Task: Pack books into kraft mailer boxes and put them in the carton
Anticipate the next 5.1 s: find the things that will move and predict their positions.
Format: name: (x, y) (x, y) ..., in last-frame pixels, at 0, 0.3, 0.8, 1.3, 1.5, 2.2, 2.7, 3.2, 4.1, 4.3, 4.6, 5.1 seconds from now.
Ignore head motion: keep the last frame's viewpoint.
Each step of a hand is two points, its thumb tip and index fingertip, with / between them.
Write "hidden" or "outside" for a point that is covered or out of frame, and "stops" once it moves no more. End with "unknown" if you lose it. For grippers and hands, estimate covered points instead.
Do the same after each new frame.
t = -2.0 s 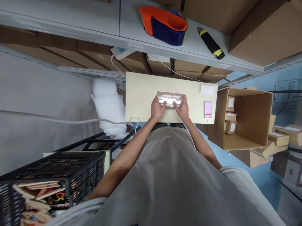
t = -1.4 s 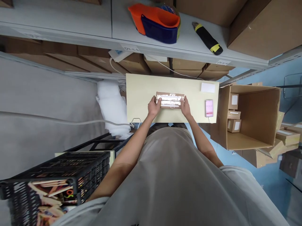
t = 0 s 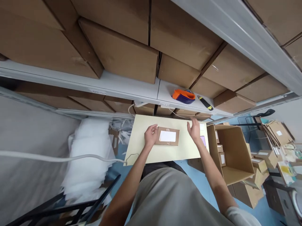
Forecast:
orange and blue tape dispenser: (184, 96) (181, 96) (183, 111) (194, 143) (197, 145) (202, 151) (207, 151) (192, 153) (187, 141) (187, 140) (186, 141) (187, 143)
left hand: (156, 128)/(158, 126) (167, 116)/(169, 113) (177, 134)/(176, 131) (194, 153)/(192, 152) (196, 154)/(194, 153) (200, 155)/(199, 153) (202, 164)/(206, 162) (185, 155)/(184, 156) (167, 144)/(168, 144) (167, 142)/(168, 143) (166, 140)/(159, 140) (177, 132)/(168, 132)
right hand: (188, 123)/(188, 117) (183, 101)/(185, 96) (185, 118)/(184, 111) (194, 152)/(189, 147) (196, 153)/(190, 150) (201, 155)/(198, 151) (204, 154)/(201, 151) (193, 158)/(194, 154) (188, 145)/(189, 141) (188, 144)/(189, 140) (187, 145)/(188, 141) (186, 148)/(188, 145)

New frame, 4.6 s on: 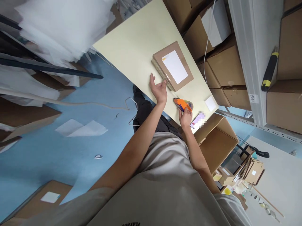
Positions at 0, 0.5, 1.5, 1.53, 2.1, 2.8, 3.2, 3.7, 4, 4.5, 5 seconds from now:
small kraft mailer box: (173, 67) (175, 65) (184, 73) (184, 73) (176, 83) (177, 85) (178, 85) (172, 79) (171, 82) (174, 85) (172, 84)
orange and blue tape dispenser: (183, 105) (182, 108) (196, 100) (195, 99) (168, 99) (187, 113) (186, 103) (168, 106) (167, 111) (182, 108) (186, 106)
left hand: (167, 78)/(159, 71) (186, 84)/(176, 75) (176, 85)/(173, 75) (176, 86)/(173, 75) (170, 80)/(170, 66) (177, 83)/(173, 69) (178, 85)/(177, 70) (180, 96)/(183, 83) (179, 98)/(183, 84) (174, 103)/(182, 93) (170, 101)/(179, 93)
right hand: (180, 109)/(184, 108) (177, 110)/(181, 110) (193, 104)/(195, 102) (193, 103)/(195, 101) (167, 106)/(170, 101) (185, 118)/(188, 116) (184, 109)/(187, 106) (166, 110)/(164, 108) (163, 118)/(167, 114) (180, 114)/(183, 110) (185, 107)/(185, 111)

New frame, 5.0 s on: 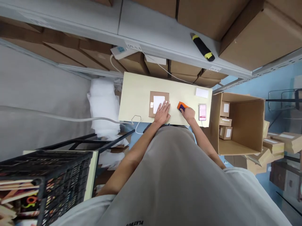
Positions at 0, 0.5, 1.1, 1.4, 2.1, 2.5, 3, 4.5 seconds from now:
small kraft mailer box: (159, 104) (143, 97) (143, 97) (154, 100) (157, 100) (157, 100) (159, 100) (167, 100)
orange and blue tape dispenser: (182, 107) (172, 59) (163, 28) (166, 39) stops
left hand: (168, 114)/(170, 104) (159, 76)/(162, 62) (152, 78)/(155, 71) (147, 103)/(142, 98) (157, 109)/(150, 107) (157, 109)/(150, 108) (163, 92)/(158, 84) (156, 106)/(157, 98)
right hand: (181, 109)/(185, 111) (169, 67)/(173, 66) (168, 42)/(169, 28) (171, 93)/(173, 87) (168, 111)/(167, 110) (164, 109)/(167, 108) (172, 107)/(167, 111) (178, 105)/(178, 104)

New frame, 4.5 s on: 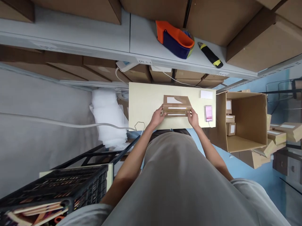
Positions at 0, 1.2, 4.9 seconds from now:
white adhesive shipping label: (206, 95) (206, 95) (199, 93)
left hand: (166, 112)/(165, 104) (166, 114)/(161, 105) (196, 89)/(192, 96)
right hand: (188, 110)/(186, 108) (187, 114)/(185, 111) (198, 88)/(198, 95)

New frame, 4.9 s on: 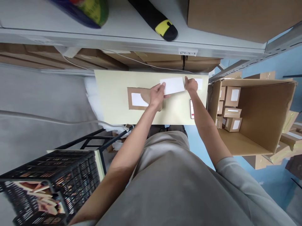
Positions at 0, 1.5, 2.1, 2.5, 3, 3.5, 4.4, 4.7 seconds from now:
white adhesive shipping label: (173, 85) (62, 122) (70, 128) (83, 129) (86, 129) (86, 128) (91, 138) (94, 126)
left hand: (167, 80)/(163, 90) (34, 138)/(48, 131) (68, 153)/(72, 141) (84, 151)/(86, 141) (86, 150)/(90, 140) (85, 147)/(92, 138) (63, 154)/(88, 140) (75, 125)/(83, 124)
right hand: (184, 75)/(184, 84) (48, 137)/(79, 137) (41, 166)/(80, 145) (60, 163)/(96, 144) (63, 159)/(96, 144) (62, 158)/(95, 144) (74, 148)/(92, 148) (100, 133)/(105, 135)

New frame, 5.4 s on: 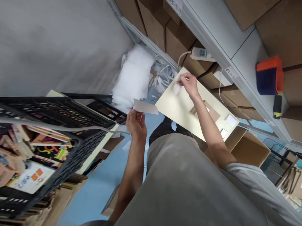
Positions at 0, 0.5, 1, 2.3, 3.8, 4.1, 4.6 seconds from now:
white adhesive shipping label: (145, 107) (165, 99) (218, 120) (232, 142) (225, 130) (216, 122) (209, 114)
left hand: (134, 109)/(133, 111) (161, 101)/(157, 104) (217, 123)/(210, 121) (226, 148)/(230, 150) (220, 124)/(213, 120) (211, 118)/(206, 117) (201, 108)/(201, 109)
right hand: (176, 75)/(180, 80) (179, 79)/(181, 83) (216, 128)/(212, 127) (239, 147)/(230, 145) (234, 142)/(230, 143) (222, 130)/(220, 131) (215, 120)/(215, 122)

